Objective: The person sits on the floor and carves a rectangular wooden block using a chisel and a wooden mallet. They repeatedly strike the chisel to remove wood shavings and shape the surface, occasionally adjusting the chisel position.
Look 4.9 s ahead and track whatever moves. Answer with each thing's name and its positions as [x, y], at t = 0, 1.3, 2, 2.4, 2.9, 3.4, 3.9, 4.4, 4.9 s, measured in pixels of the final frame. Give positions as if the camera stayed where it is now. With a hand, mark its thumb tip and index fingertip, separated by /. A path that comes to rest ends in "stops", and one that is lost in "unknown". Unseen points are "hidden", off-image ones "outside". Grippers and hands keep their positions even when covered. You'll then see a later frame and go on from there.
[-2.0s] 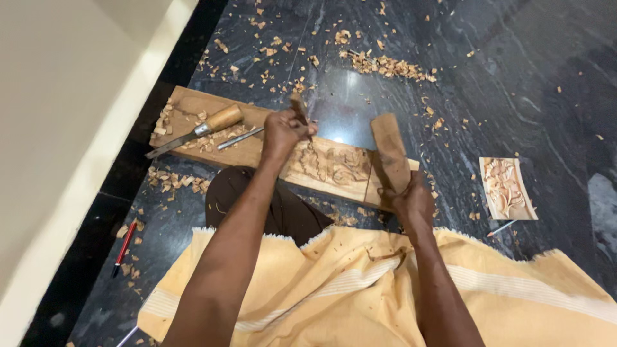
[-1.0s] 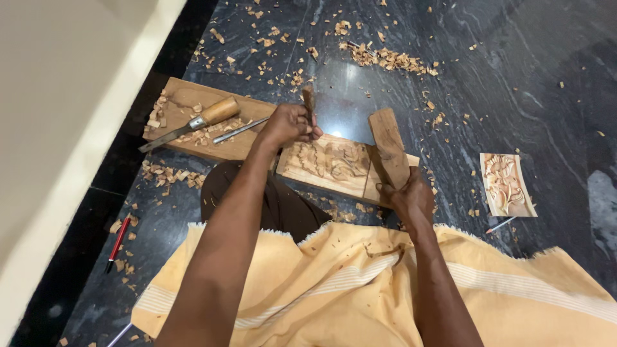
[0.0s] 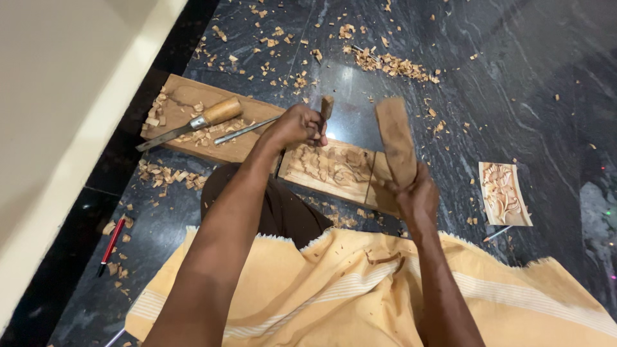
small wooden-handled chisel: [324, 119] [321, 117] [302, 118] [304, 126] [304, 126] [300, 125] [282, 120] [290, 106] [289, 107]
wooden block mallet: [397, 144] [396, 106] [391, 155] stops
left hand: [317, 129]/[324, 132] [317, 132]/[322, 131] [311, 130]/[308, 125] [314, 132]/[312, 129] [312, 132]/[312, 128] [309, 129]/[309, 123] [296, 118]/[283, 94] [296, 110]/[286, 92] [297, 106]/[299, 102]
right hand: [382, 181]/[404, 167] [383, 151]/[408, 135] [382, 193]/[404, 180] stops

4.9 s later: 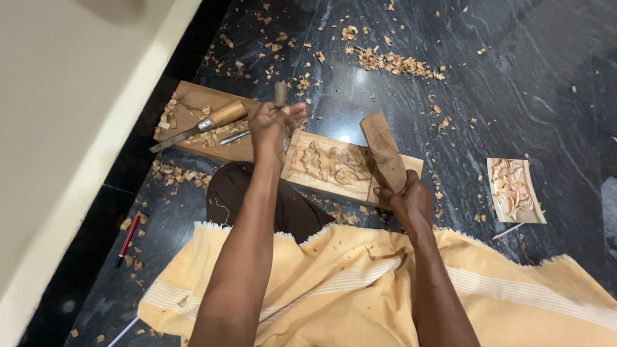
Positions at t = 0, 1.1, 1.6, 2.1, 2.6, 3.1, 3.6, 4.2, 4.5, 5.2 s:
small wooden-handled chisel: [281, 110] [298, 128] [304, 125] [300, 123] [306, 125] [305, 121] [306, 123] [295, 122] [301, 127] [309, 128]
wooden block mallet: [385, 153] [382, 152] [379, 152] [381, 150] [346, 74] [327, 82] [314, 83] [389, 122] [406, 105] [333, 87]
left hand: [289, 108]/[291, 104] [302, 128]/[302, 122] [307, 128]/[307, 117] [302, 126]/[305, 122] [306, 129]/[309, 124] [307, 123]/[308, 123] [308, 126]/[310, 122] [298, 124]/[299, 120] [304, 129]/[305, 125] [309, 132]/[309, 126]
right hand: [377, 191]/[397, 177] [375, 189]/[396, 175] [373, 189]/[394, 174] [371, 186]/[390, 170] [351, 129]/[376, 96] [357, 107]/[356, 78] [346, 102]/[339, 69] [384, 161]/[401, 136] [389, 154]/[412, 129] [351, 121]/[355, 76]

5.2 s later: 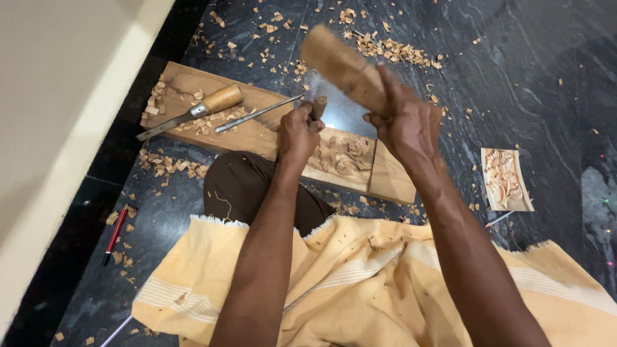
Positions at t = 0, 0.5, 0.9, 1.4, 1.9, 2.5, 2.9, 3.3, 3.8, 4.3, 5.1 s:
small wooden-handled chisel: [316, 116] [311, 112] [308, 114] [305, 109] [314, 114] [321, 116] [314, 114] [316, 116] [312, 117] [320, 118] [322, 123]
wooden block mallet: [351, 74] [332, 68] [314, 75] [391, 53] [361, 51] [345, 78] [344, 58] [336, 79] [430, 139] [437, 85] [345, 97]
left hand: [317, 120]/[317, 113] [313, 119]/[313, 113] [310, 116]/[312, 113] [309, 113]/[310, 106] [317, 119]/[318, 115] [321, 121]/[324, 116] [316, 120]/[318, 115] [320, 123]/[322, 114] [317, 120]/[318, 113] [322, 124]/[323, 114] [327, 126]/[327, 124]
right hand: [366, 111]/[377, 64] [359, 104]/[359, 57] [349, 96]/[338, 55] [385, 113]/[419, 58] [371, 106]/[398, 50] [370, 112]/[376, 67] [365, 103]/[371, 54] [364, 116]/[363, 71] [411, 177]/[434, 152] [409, 145]/[448, 107] [376, 130]/[372, 88]

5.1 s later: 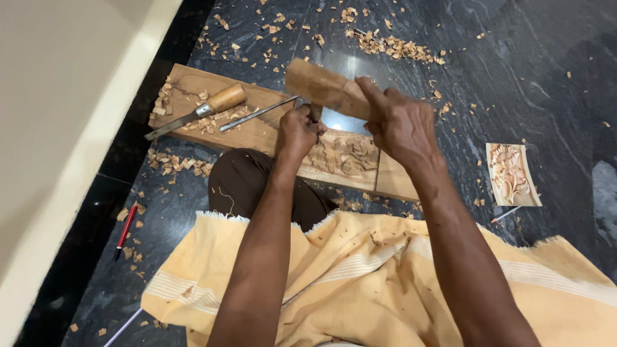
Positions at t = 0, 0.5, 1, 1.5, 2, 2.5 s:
small wooden-handled chisel: [315, 120] [308, 117] [313, 119] [328, 128] [313, 119] [314, 121]
wooden block mallet: [335, 93] [380, 57] [351, 60] [359, 54] [399, 51] [368, 60]
left hand: [321, 123]/[320, 120] [313, 121]/[311, 119] [316, 117]/[316, 123] [327, 132]/[330, 131] [316, 125]/[319, 123] [317, 126]/[319, 124]
right hand: [367, 124]/[360, 83] [384, 117]/[416, 59] [371, 108]/[385, 58] [373, 104]/[392, 50] [389, 104]/[430, 49] [370, 114]/[402, 59]

